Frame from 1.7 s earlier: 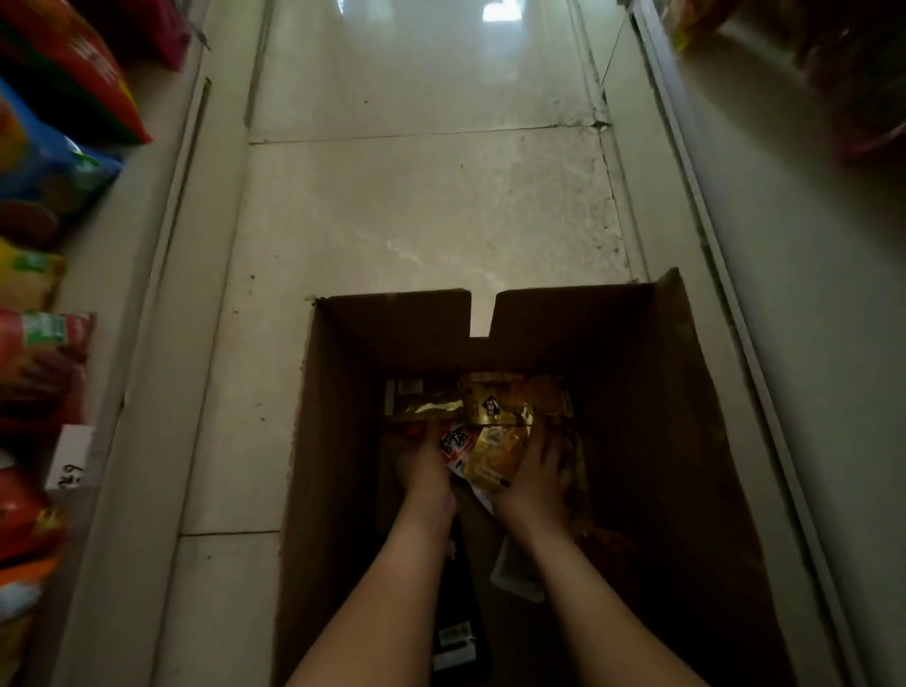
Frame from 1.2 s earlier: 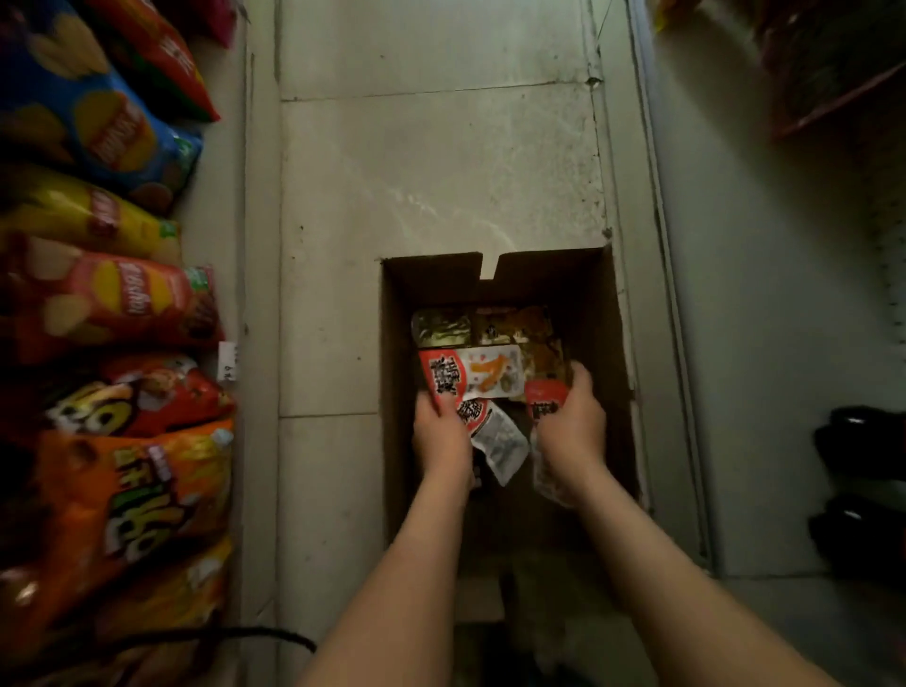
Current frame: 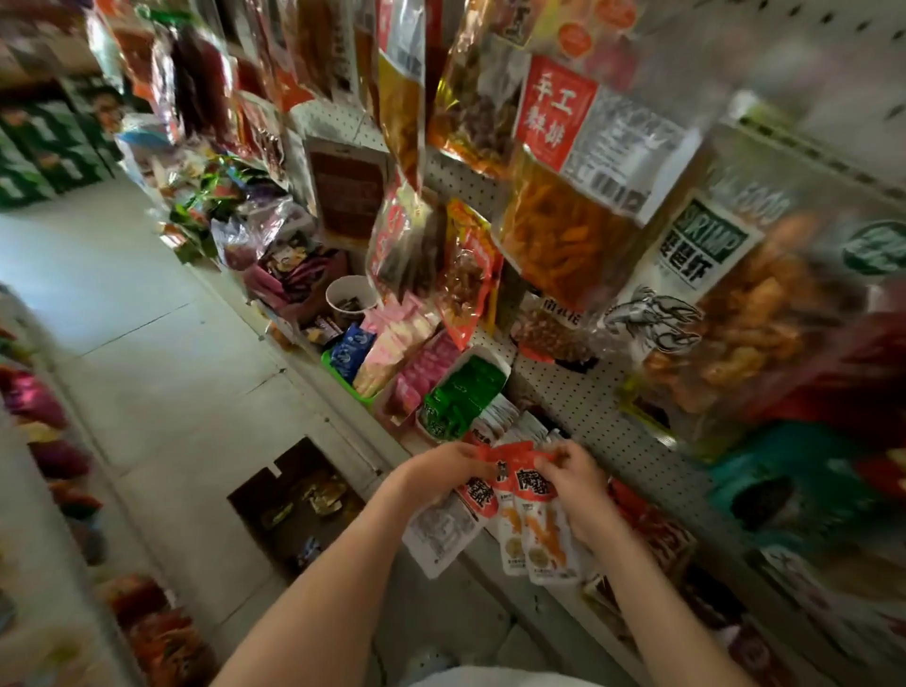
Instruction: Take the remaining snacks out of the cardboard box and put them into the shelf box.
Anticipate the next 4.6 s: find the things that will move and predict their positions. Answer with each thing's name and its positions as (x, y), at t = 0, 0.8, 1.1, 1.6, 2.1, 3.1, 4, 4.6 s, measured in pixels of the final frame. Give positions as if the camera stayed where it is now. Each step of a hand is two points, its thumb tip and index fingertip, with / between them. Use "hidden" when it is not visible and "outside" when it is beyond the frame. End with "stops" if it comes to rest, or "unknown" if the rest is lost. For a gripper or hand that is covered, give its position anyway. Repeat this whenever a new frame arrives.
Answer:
bunch of red and white snack packets: (510, 510) (592, 503) (593, 489) (586, 486) (598, 505) (599, 520) (596, 468) (573, 526)
left hand: (499, 473)/(506, 474) (570, 425)/(575, 454) (604, 456)/(607, 497) (583, 425)/(609, 479) (615, 450)/(632, 506) (615, 544)/(628, 529) (624, 492)/(621, 464) (577, 546)/(596, 553)
right hand: (531, 465)/(534, 462) (645, 473)/(622, 471) (599, 429)/(578, 441) (624, 440)/(612, 438) (629, 452)/(612, 448) (627, 467)/(636, 466) (614, 477)/(580, 467) (601, 501)/(595, 483)

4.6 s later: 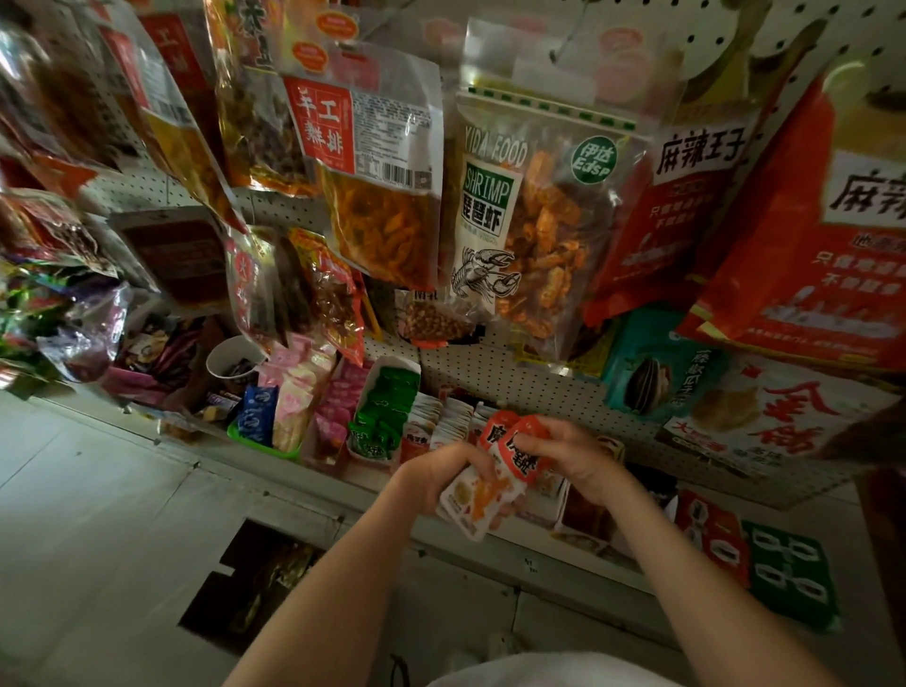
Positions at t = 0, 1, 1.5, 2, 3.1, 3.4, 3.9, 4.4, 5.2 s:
bunch of red and white snack packets: (494, 475) (514, 487) (525, 497) (543, 481) (547, 475) (531, 481) stops
left hand: (502, 489)/(525, 488) (502, 495)/(500, 503) (501, 495)/(503, 506) (522, 491)/(522, 491) (539, 480)/(540, 485) (513, 479)/(516, 478) (347, 556)/(347, 552) (281, 610)/(269, 612) (277, 612)/(260, 608)
right hand: (510, 443)/(503, 430) (515, 478)/(504, 443) (523, 503)/(516, 471) (550, 487)/(535, 465) (548, 482)/(538, 450) (524, 479)/(511, 451) (370, 535)/(354, 513) (298, 590)/(286, 560) (293, 563)/(266, 558)

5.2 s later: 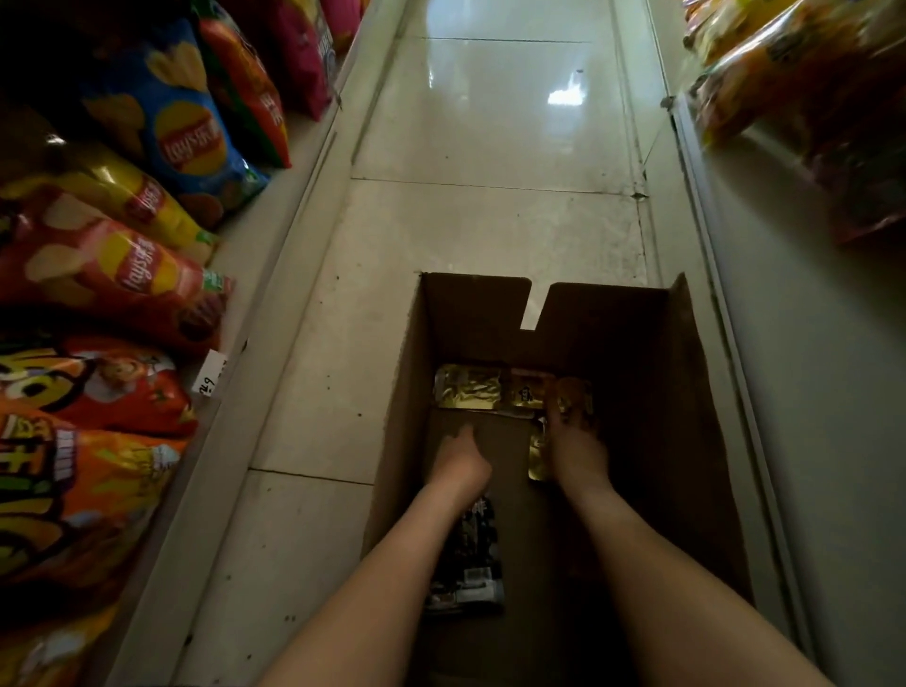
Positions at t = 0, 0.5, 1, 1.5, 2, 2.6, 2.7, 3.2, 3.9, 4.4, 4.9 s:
bunch of gold snack packets: (545, 418) (529, 413) (504, 435) (518, 445) (872, 303) hidden hidden hidden hidden hidden hidden
left hand: (474, 461)/(470, 418) (539, 398)/(507, 393) (503, 431)/(503, 428) (510, 437)/(508, 438) (730, 282)/(645, 278) unknown
right hand: (560, 445)/(553, 384) (546, 433)/(538, 385) (538, 433)/(551, 419) (563, 431)/(562, 437) unknown

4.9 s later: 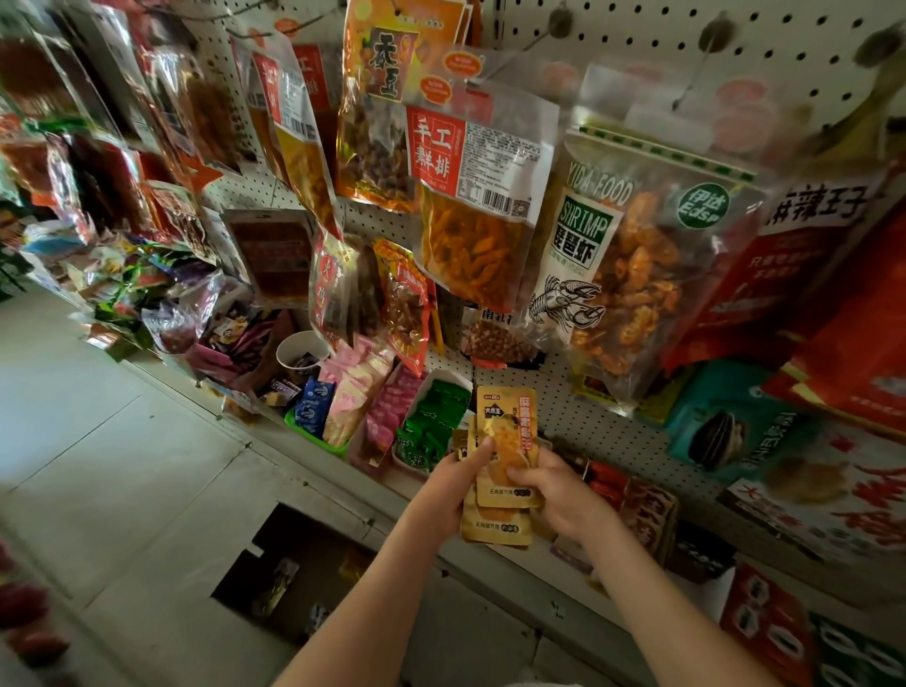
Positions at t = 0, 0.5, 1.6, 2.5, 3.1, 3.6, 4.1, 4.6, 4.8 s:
bunch of gold snack packets: (503, 465) (479, 449) (523, 474) (551, 497) (549, 504) (553, 497) stops
left hand: (494, 443)/(503, 455) (474, 421)/(455, 423) (546, 494)/(531, 479) (530, 513)/(532, 509) (534, 523)/(541, 516) (525, 508)/(527, 507) (418, 539)/(420, 540) (315, 608)/(313, 603) (317, 612)/(310, 613)
right hand: (499, 472)/(494, 445) (537, 459)/(510, 473) (527, 473)/(518, 436) (555, 485)/(556, 466) (554, 492)/(553, 481) (551, 491)/(553, 455) (436, 551)/(427, 514) (318, 606)/(313, 579) (332, 604)/(323, 579)

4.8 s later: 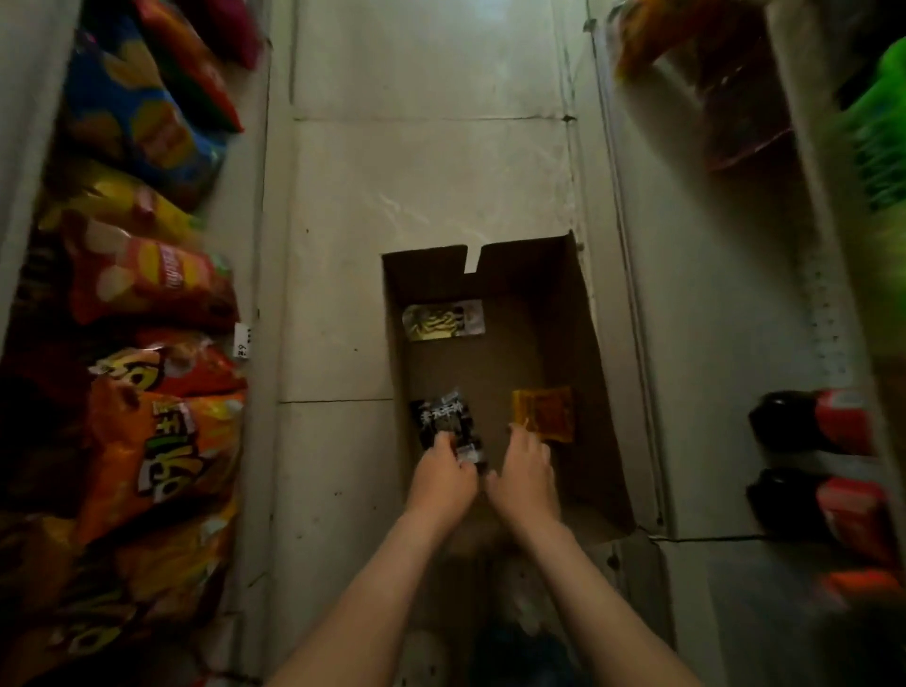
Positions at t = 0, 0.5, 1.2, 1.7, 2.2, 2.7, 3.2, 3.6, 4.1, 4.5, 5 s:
black snack packet: (447, 428) (446, 428) (469, 412) hidden hidden hidden hidden hidden hidden hidden hidden
orange snack packet: (544, 414) (536, 442) (549, 430) hidden hidden hidden hidden outside hidden hidden hidden
left hand: (467, 455)/(456, 433) (479, 429)/(422, 424) (468, 412)/(472, 399) unknown
right hand: (491, 467)/(511, 415) (534, 427)/(537, 401) (549, 413)/(553, 399) unknown

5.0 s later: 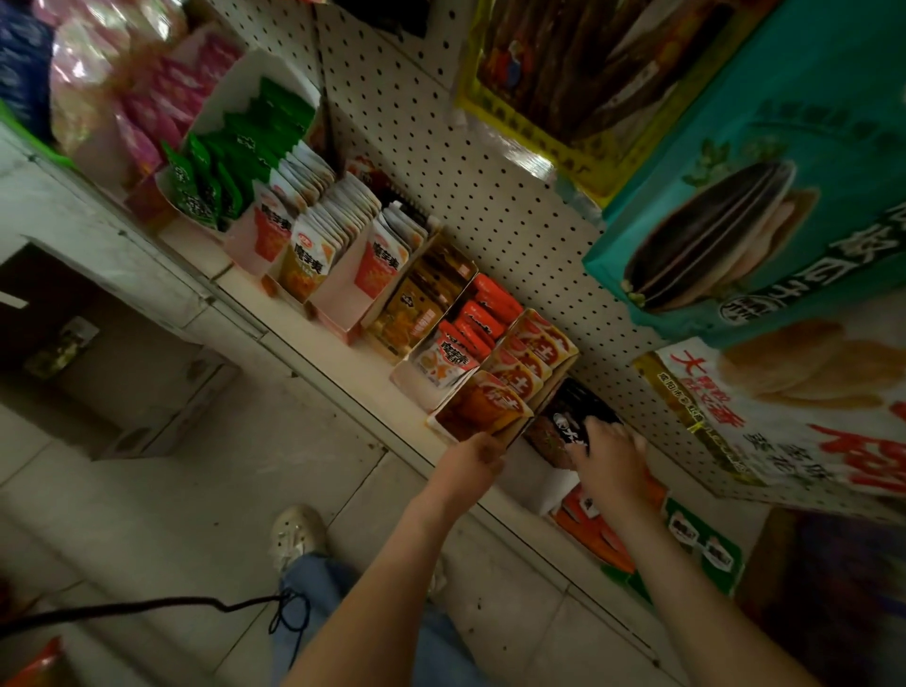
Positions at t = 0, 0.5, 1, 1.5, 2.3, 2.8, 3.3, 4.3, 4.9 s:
yellow and white konjac snack packets: (61, 347) (61, 347) (61, 347) (61, 347) (56, 350) (80, 359) outside outside (209, 352)
left hand: (503, 457)/(502, 450) (502, 454)/(505, 452) (419, 386)/(427, 381) outside/(5, 368) (67, 357)/(54, 349) (60, 367)/(46, 349) outside outside (157, 344)/(188, 354)
right hand: (572, 440)/(579, 432) (575, 434)/(588, 413) (433, 390)/(434, 373) (69, 341)/(67, 316) (80, 344)/(63, 328) (89, 348)/(85, 347) outside (112, 236)/(111, 217) (325, 243)/(299, 318)

